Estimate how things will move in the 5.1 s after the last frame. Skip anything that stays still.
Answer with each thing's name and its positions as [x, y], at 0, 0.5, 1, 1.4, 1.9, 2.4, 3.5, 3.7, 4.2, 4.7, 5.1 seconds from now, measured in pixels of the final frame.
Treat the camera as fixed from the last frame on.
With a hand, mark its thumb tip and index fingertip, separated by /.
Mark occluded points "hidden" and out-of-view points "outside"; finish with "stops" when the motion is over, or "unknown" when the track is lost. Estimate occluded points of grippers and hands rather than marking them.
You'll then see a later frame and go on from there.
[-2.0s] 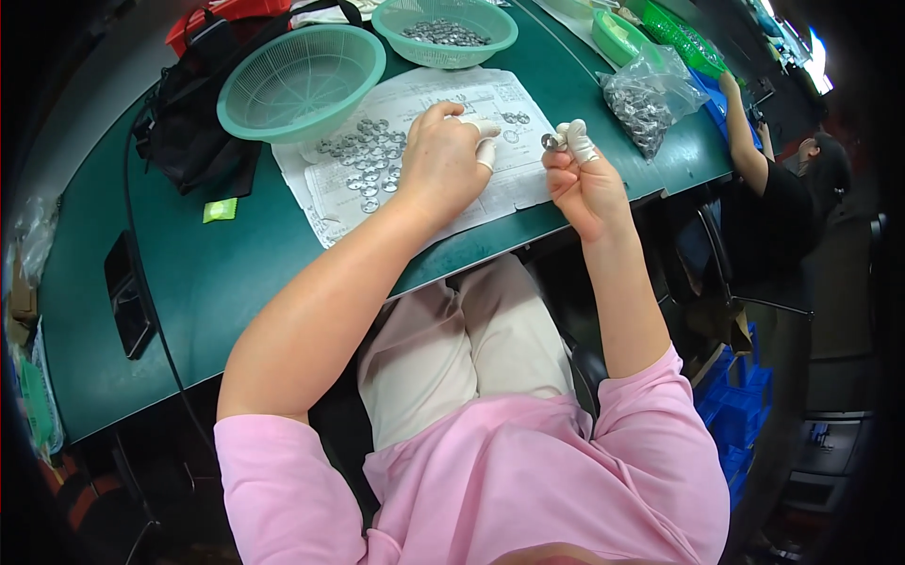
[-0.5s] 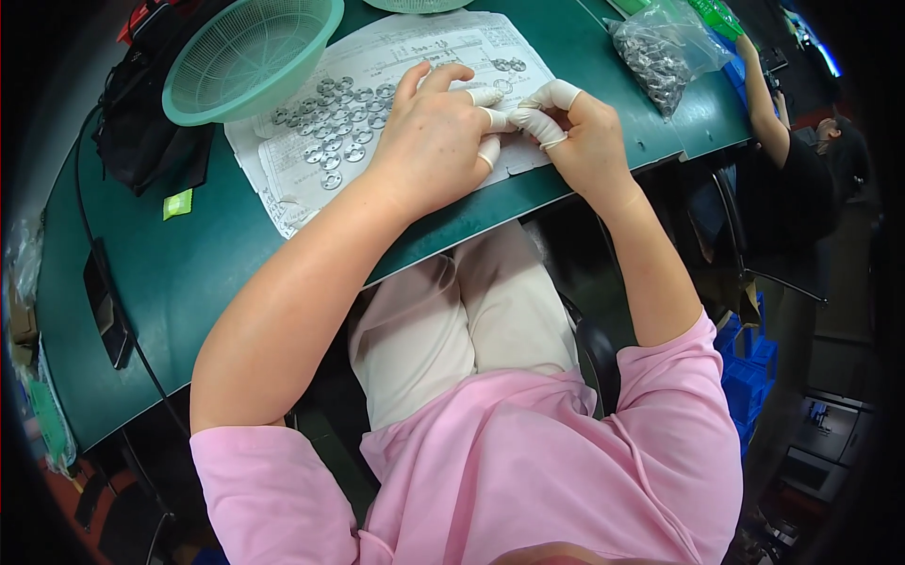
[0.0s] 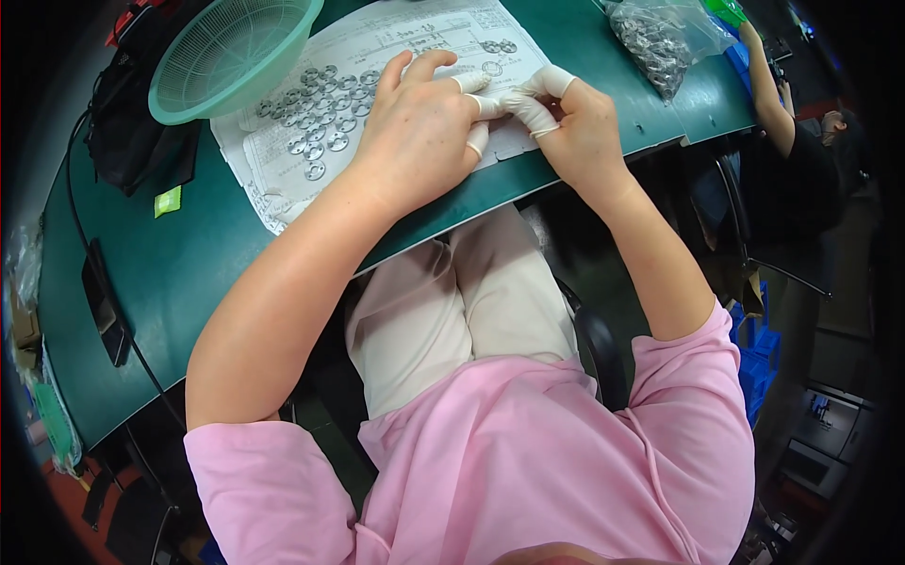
left hand: [472, 120]/[494, 108] [470, 116]/[492, 105] [474, 118]/[496, 106] [470, 116]/[482, 95] [474, 115]/[484, 97] [474, 110]/[486, 85] [434, 62]/[437, 44] [443, 71]/[446, 57] [488, 116]/[493, 103] [489, 130]/[495, 119] [490, 127]/[499, 116]
right hand: [506, 96]/[521, 93] [503, 87]/[517, 85] [513, 65]/[521, 76] [504, 69]/[512, 78] [488, 76]/[501, 69] [503, 70]/[511, 74] [489, 79]/[499, 76] [492, 94]/[497, 88] [511, 99]/[508, 78] [511, 93]/[521, 84] [509, 94]/[525, 90]

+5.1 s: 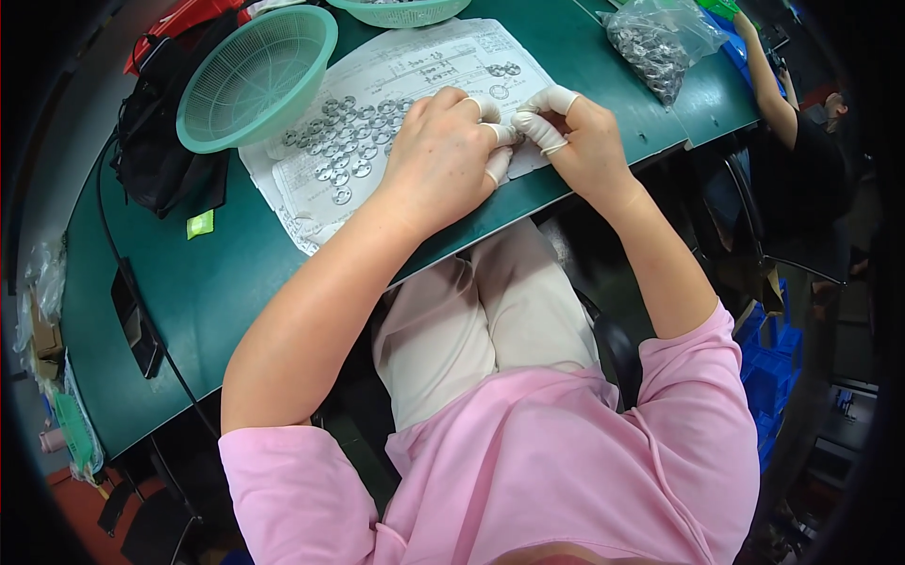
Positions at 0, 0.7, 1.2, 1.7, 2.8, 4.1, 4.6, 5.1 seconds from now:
small silver metal disc: hidden hidden hidden [518, 118] [474, 73] stops
left hand: [501, 150]/[508, 139] [498, 151]/[504, 138] [502, 144]/[506, 130] [499, 135]/[510, 116] [454, 79]/[456, 64] [488, 155]/[492, 137] stops
right hand: [516, 118]/[531, 113] [513, 119]/[530, 114] [512, 110]/[528, 107] [526, 94]/[532, 106] [534, 78]/[535, 93] [503, 118]/[512, 111] [503, 116]/[513, 112] [507, 118]/[515, 120]

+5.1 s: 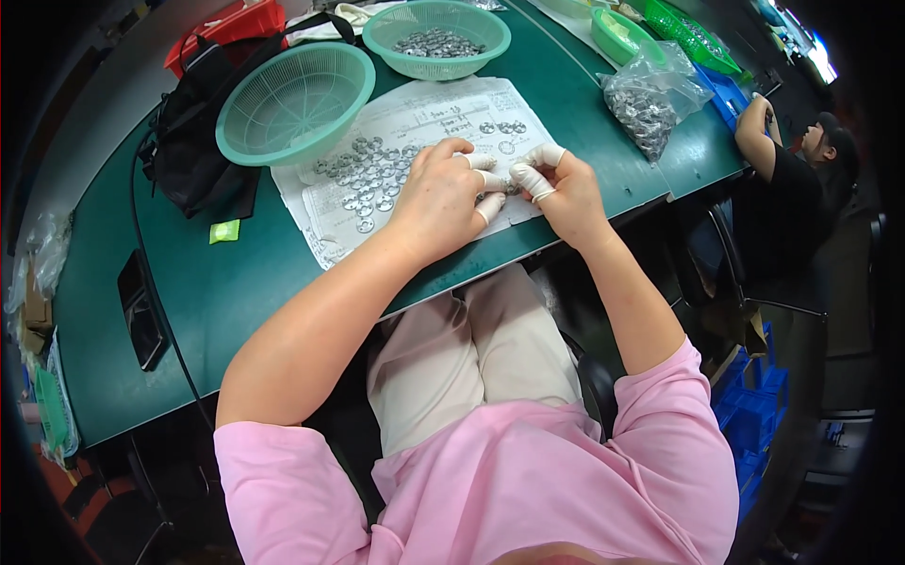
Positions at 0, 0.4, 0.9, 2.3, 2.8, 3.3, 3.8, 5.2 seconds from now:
round metal watch movement: [513, 189] [501, 188] hidden [510, 189] [510, 189] [510, 189] [510, 189] [571, 140]
left hand: [493, 198]/[497, 187] [491, 195]/[496, 182] [490, 192]/[497, 178] [479, 182]/[483, 166] [500, 193]/[501, 180] [488, 195]/[492, 185] [490, 195]/[494, 183] [488, 184]/[496, 177]
right hand: [510, 170]/[517, 172] [503, 181]/[515, 177] [501, 177]/[513, 173] [499, 164]/[508, 159] [526, 137]/[528, 147] [514, 149]/[520, 155] [505, 166]/[514, 160] [583, 131]/[569, 133]

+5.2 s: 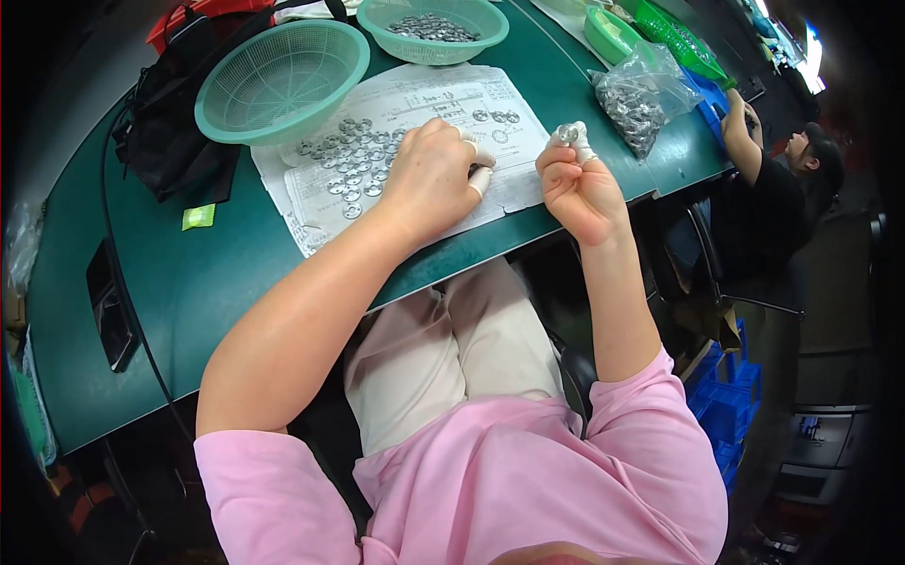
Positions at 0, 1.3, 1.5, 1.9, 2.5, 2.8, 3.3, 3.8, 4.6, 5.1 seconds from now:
round metal watch movement: [568, 134] [515, 172] [517, 172] stops
right hand: [579, 127]/[566, 128] [509, 157]/[517, 158] [507, 155]/[519, 156] [511, 156]/[521, 158] [508, 154]/[517, 154] [511, 155]/[520, 156] [512, 154]/[517, 158] [504, 159]/[510, 161] [502, 156]/[507, 155] [502, 145]/[506, 145]

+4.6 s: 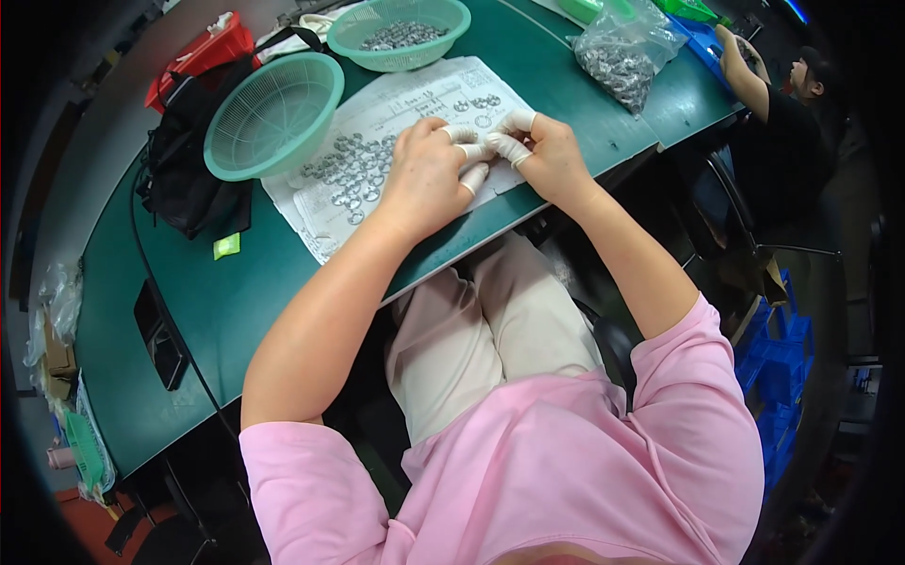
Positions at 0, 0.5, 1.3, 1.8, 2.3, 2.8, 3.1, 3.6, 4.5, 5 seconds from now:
round metal watch movement: [494, 152] [494, 152] [494, 152] [494, 152] [494, 152] [474, 157] [479, 158] stops
left hand: [480, 168]/[488, 155] [478, 167]/[481, 156] [444, 155]/[448, 143] [464, 163]/[465, 151] [466, 165]/[469, 153] [462, 162]/[459, 149] [469, 164]/[469, 152] [466, 163]/[465, 152] [466, 160]/[464, 149] [462, 151]/[457, 141]
right hand: [490, 139]/[496, 137] [488, 128]/[494, 127] [492, 121]/[496, 124] [492, 112]/[492, 116] [479, 141]/[485, 141] [475, 148]/[480, 140] [477, 152]/[483, 142] [475, 136]/[484, 133] [466, 144]/[474, 136] [476, 141]/[481, 144]

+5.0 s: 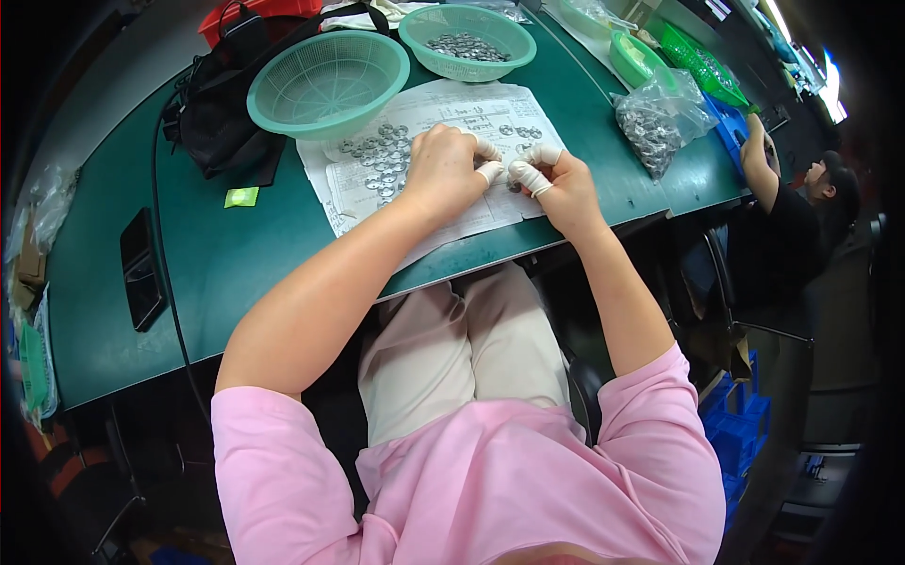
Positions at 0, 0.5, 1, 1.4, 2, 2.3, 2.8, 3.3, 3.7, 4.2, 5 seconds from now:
round metal watch movement: [515, 185] [516, 184] [517, 184] [533, 167] [527, 193] hidden hidden hidden [519, 193] [532, 177] [526, 166]
left hand: [496, 172]/[493, 161] [493, 171]/[494, 161] [492, 166]/[491, 155] [493, 164]/[494, 153] [513, 195]/[521, 186] [515, 199]/[523, 191] [512, 208]/[512, 197] [514, 205]/[513, 191] [514, 206]/[516, 192] [515, 188]/[522, 174] [527, 167]/[533, 169]
right hand: [512, 166]/[515, 171] [502, 173]/[511, 171] [513, 163]/[515, 165] [543, 152]/[534, 149] [530, 175]/[532, 166] [527, 177]/[532, 170] [522, 173]/[533, 169] [521, 169]/[532, 168] [524, 169]/[532, 168] [540, 150]/[540, 162] [548, 139]/[530, 155]

